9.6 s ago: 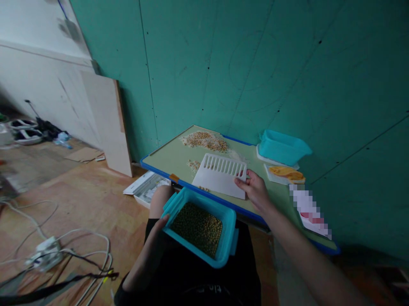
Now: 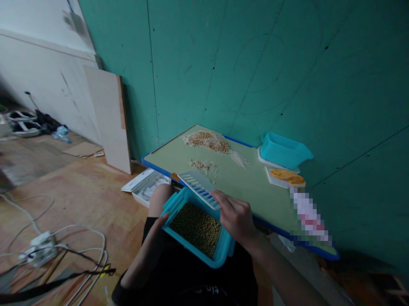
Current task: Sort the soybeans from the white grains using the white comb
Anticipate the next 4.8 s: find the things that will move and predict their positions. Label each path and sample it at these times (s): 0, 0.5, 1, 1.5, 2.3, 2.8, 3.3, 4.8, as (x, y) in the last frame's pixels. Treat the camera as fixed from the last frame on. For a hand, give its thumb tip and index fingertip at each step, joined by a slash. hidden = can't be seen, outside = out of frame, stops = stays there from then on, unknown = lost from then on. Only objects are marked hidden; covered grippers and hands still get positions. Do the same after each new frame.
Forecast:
white slotted comb: (200, 189) (219, 188) (241, 182) (229, 171) (220, 166) (220, 168) (213, 161) (216, 159)
right hand: (224, 204)/(206, 193) (243, 203)/(226, 193) (252, 191)/(246, 191) (241, 181)/(236, 179) (230, 176)/(227, 177) (228, 180)/(226, 180) (220, 173)/(219, 174) (222, 170)/(221, 173)

